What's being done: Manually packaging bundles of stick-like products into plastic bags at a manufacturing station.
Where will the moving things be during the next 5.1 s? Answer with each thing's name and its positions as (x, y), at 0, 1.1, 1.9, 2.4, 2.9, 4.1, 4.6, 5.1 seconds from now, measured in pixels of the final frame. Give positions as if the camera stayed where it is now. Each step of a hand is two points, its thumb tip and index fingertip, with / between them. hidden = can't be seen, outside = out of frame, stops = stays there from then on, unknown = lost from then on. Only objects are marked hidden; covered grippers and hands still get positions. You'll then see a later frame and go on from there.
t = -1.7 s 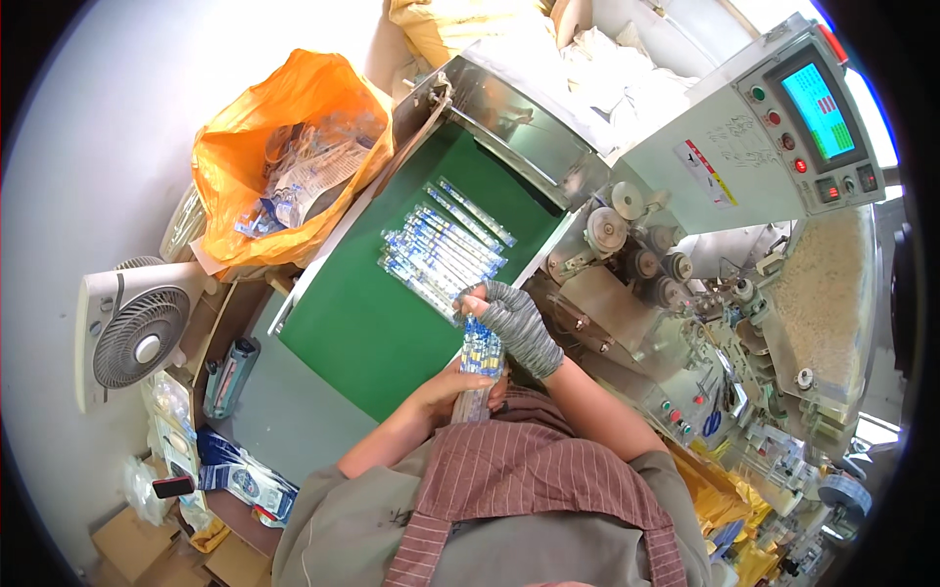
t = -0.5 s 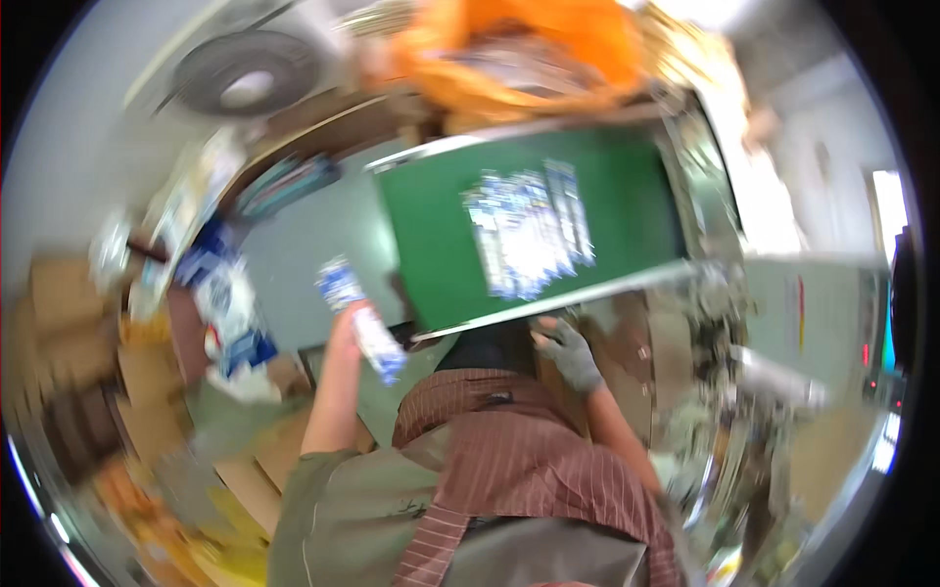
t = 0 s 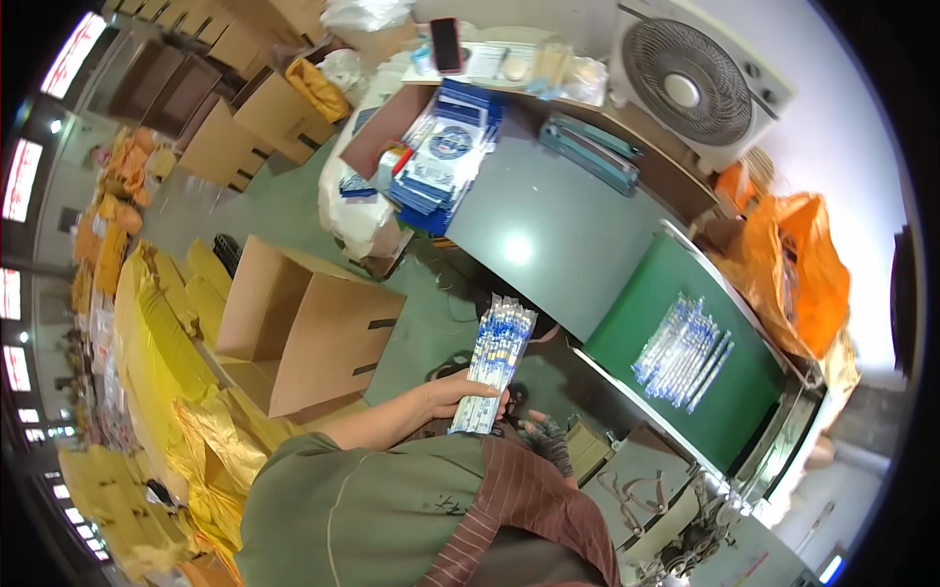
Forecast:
bundle of wrapped chopsticks: (492, 367) (314, 206) (330, 201) (389, 174) (370, 166) hidden hidden hidden
bundle of wrapped chopsticks: (681, 352) (681, 352) (681, 352) (681, 352) (681, 352) hidden (594, 255) (576, 246)
bundle of wrapped chopsticks: hidden hidden hidden hidden hidden (735, 419) (735, 419) (731, 399)
stack of blue and white printed bags: (358, 185) (378, 136) (441, 118) (397, 103) (397, 103) hidden hidden hidden
blue tape dispenser: hidden (428, 98) (453, 77) (379, 78) hidden hidden hidden hidden
left hand: (500, 388)/(506, 383) (306, 213)/(312, 214) (334, 200)/(337, 201) (388, 174)/(365, 183) (365, 234)/(371, 237) (588, 277)/(606, 247) (580, 285)/(593, 283) (568, 230)/(573, 210)
right hand: (531, 428)/(533, 416) (374, 151)/(390, 153) (440, 115)/(455, 112) (375, 107)/(378, 93) (422, 260)/(439, 245) (705, 469)/(705, 472) (700, 474)/(712, 470) (729, 397)/(738, 396)

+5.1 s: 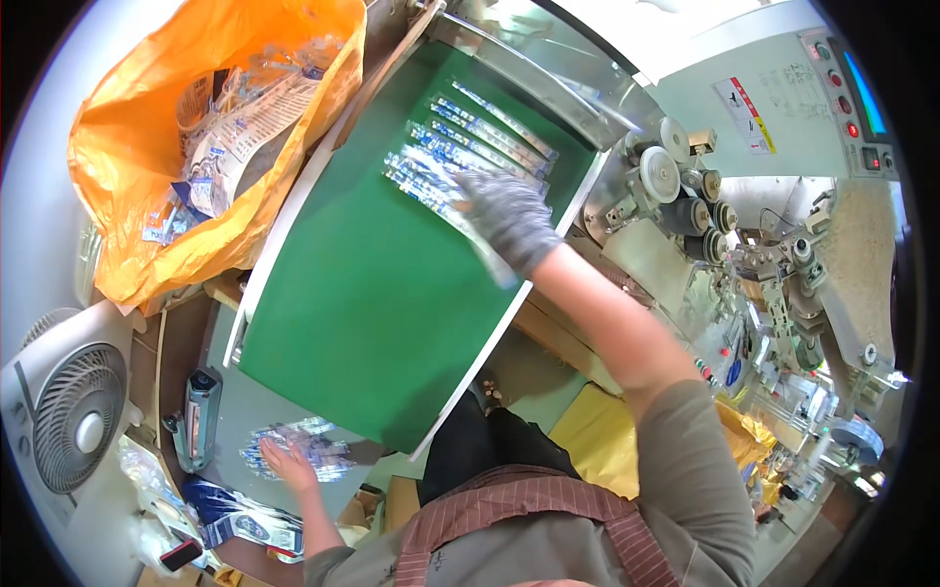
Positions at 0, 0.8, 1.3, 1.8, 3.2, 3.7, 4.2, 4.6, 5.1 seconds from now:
bundle of wrapped chopsticks: (467, 173) (437, 223) (416, 241) (429, 222) (392, 263) (357, 311) (476, 412) (483, 512) (328, 553)
left hand: (288, 443)/(266, 438) (441, 260)/(375, 253) (431, 230)/(361, 248) (456, 198)/(379, 213) (396, 250)/(335, 261) (356, 291)/(304, 299) (490, 410)/(474, 373) (511, 519)/(507, 500) (330, 550)/(329, 539)
right hand: (463, 206)/(460, 179) (541, 347)/(542, 335) (597, 353)/(596, 339) (769, 225)/(773, 208) unknown

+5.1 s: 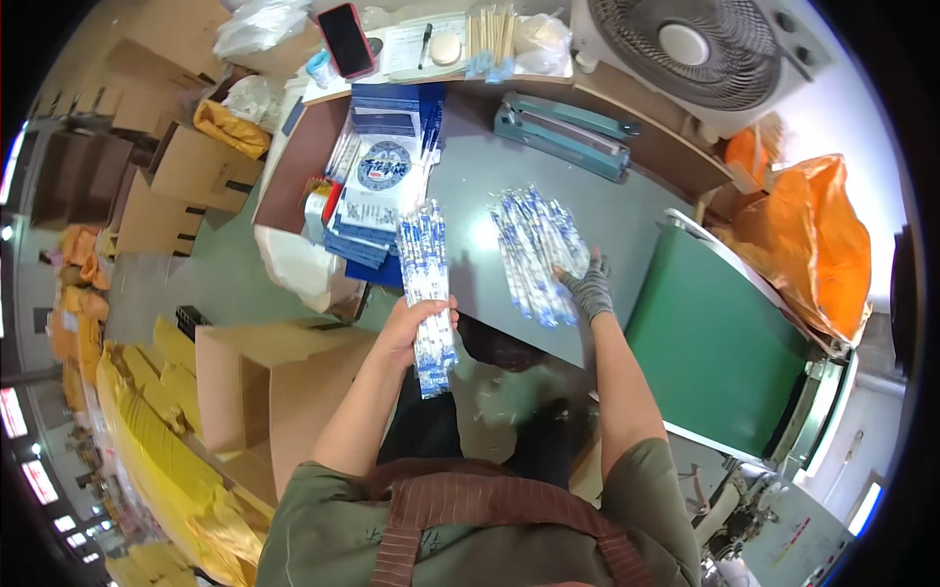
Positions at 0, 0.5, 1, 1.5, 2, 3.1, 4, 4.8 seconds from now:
bundle of wrapped chopsticks: (538, 255) (540, 230) (468, 285) (363, 285) (436, 320) (266, 253) hidden hidden
bundle of wrapped chopsticks: (427, 298) (400, 216) (334, 156) (336, 148) stops
left hand: (444, 303)/(450, 298) (402, 219)/(412, 215) (354, 137)/(341, 128) (372, 257)/(398, 245) (453, 329)/(478, 290) (269, 242)/(271, 242) (312, 290)/(317, 293) (451, 335)/(450, 317)
right hand: (550, 276)/(595, 252) (544, 272)/(569, 248) (458, 309)/(475, 288) (375, 331)/(379, 330) (473, 268)/(471, 209) (499, 341)/(510, 324) (450, 417)/(454, 404) (651, 417)/(663, 412)

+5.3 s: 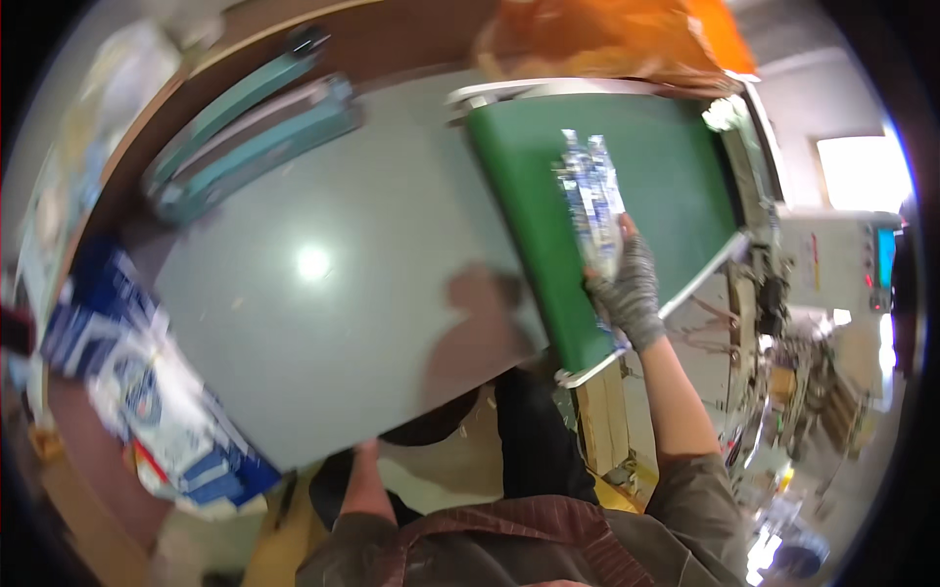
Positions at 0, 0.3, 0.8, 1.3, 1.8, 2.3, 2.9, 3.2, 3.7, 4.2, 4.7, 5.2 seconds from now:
bundle of wrapped chopsticks: (593, 220) (533, 230) (407, 295) (396, 309) (396, 309) (396, 309) (377, 298) (394, 314) (386, 438) (380, 443) (388, 435) (391, 438)
blue and white printed plastic bag: (147, 404) (147, 404) (147, 404) (147, 404) (147, 404) (147, 404) (147, 404) (147, 404) (147, 404) (144, 386) (133, 388) (131, 446)
stool with dark dotted cushion: (429, 418) (443, 422) (453, 434) (419, 397) hidden hidden hidden hidden hidden hidden hidden hidden
left hand: (371, 408)/(357, 401) (394, 389)/(384, 383) (439, 442)/(405, 408) (407, 438)/(411, 401) (441, 424)/(431, 416) (411, 381)/(375, 351) (376, 267)/(375, 252) (439, 360)/(327, 305) (416, 446)/(420, 423) (197, 455)/(182, 438) (150, 441)/(144, 442) (84, 490)/(96, 478)
right hand: (605, 271)/(634, 217) (537, 307)/(549, 243) (465, 322)/(469, 273) (456, 318)/(451, 284) (487, 275)/(465, 260) (505, 252)/(473, 242) (369, 258)/(372, 234) (373, 364)/(363, 278) (349, 385)/(333, 337) (330, 401)/(329, 393) (344, 390)/(344, 381) (353, 393)/(352, 385)

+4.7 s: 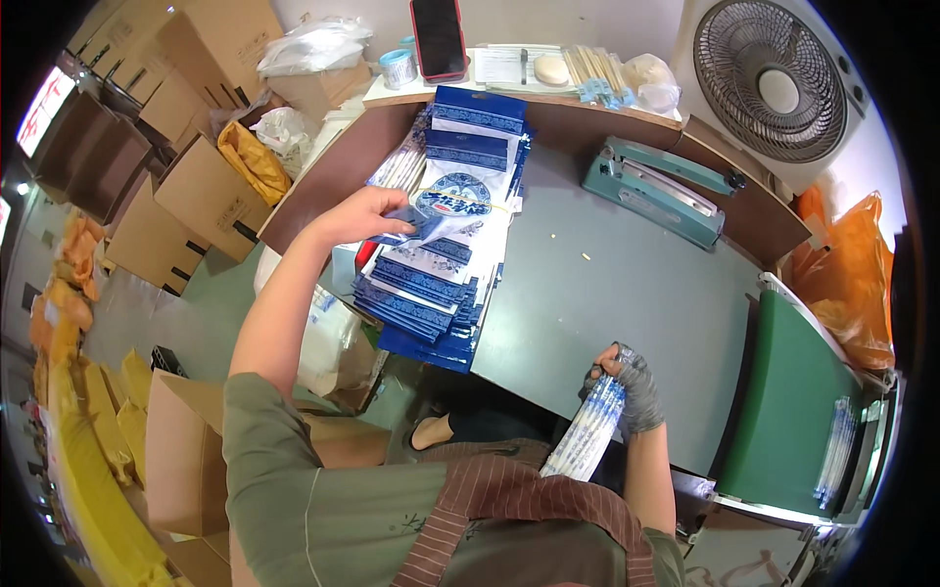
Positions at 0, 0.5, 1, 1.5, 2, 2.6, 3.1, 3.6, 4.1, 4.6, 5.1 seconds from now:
bundle of wrapped chopsticks: (589, 424) (592, 426) (620, 459) (615, 440) (604, 430) (580, 422) (578, 414) (571, 419) (580, 414) (627, 377) hidden
blue and white printed plastic bag: (448, 198) (435, 199) (552, 256) (631, 302) (594, 290) (577, 305) (566, 299) (566, 305) (613, 327) (621, 316) (647, 298)
left hand: (415, 228)/(404, 223) (405, 132)/(407, 153) (599, 324)/(606, 316) (616, 363)/(616, 364) (616, 365)/(618, 361) (590, 387)/(596, 379) (588, 372)/(590, 368) (584, 388)/(587, 382) (560, 405)/(570, 384) (610, 350)/(606, 329) (680, 328)/(686, 299)
right hand: (608, 361)/(605, 360) (615, 366)/(612, 365) (651, 400)/(646, 397) (632, 381)/(623, 380) (627, 370)/(623, 359) (572, 467)/(578, 439) (612, 452)/(627, 435) (596, 378)/(625, 348) (603, 420)/(611, 399) (660, 374)/(668, 346) (733, 258)/(713, 239)

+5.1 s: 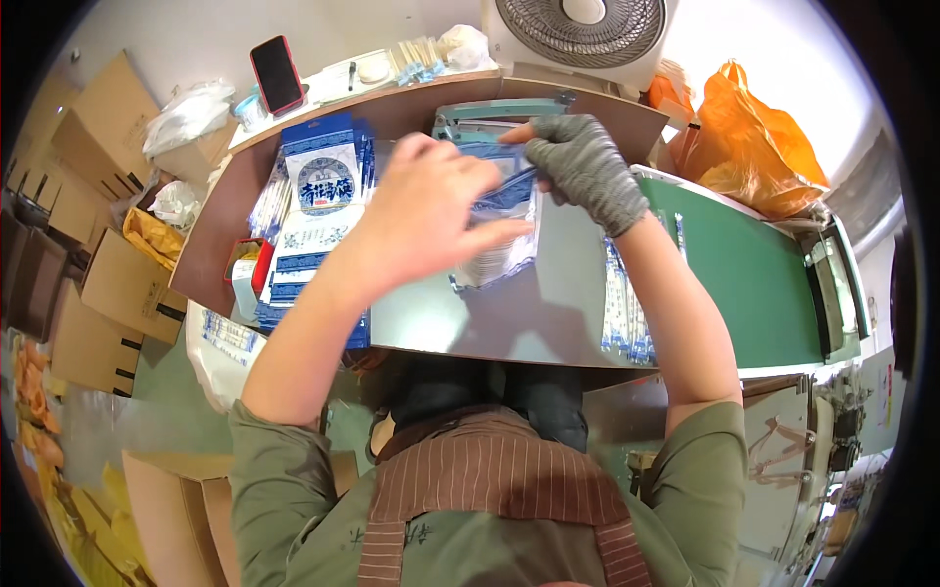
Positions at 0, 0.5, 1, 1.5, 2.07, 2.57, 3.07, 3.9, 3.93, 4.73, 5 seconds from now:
bundle of wrapped chopsticks: (629, 301) (629, 301) (629, 301) (629, 301) (576, 266) (568, 268) (589, 253) (522, 365) (511, 364) (480, 363) (486, 362)
blue and white printed plastic bag: (495, 220) (501, 201) (459, 131) (451, 244) stops
left hand: (496, 213)/(491, 187) (450, 151)/(451, 146) (397, 118)/(404, 105) (502, 327)/(508, 302) (581, 289)/(568, 236) (587, 243)/(562, 231) (570, 310)/(579, 279) (294, 308)/(297, 282) (293, 310)/(296, 284) (303, 278)/(299, 274) (305, 264)/(304, 270)
right hand: (535, 141)/(511, 136) (537, 124)/(514, 118) (511, 110)/(488, 89) (629, 395)/(645, 388) (564, 345)/(576, 308) (558, 233)/(552, 239) (560, 254)/(585, 212) (528, 298)/(530, 306) (518, 296)/(522, 305) (490, 294)/(497, 304) (499, 294)/(504, 305)

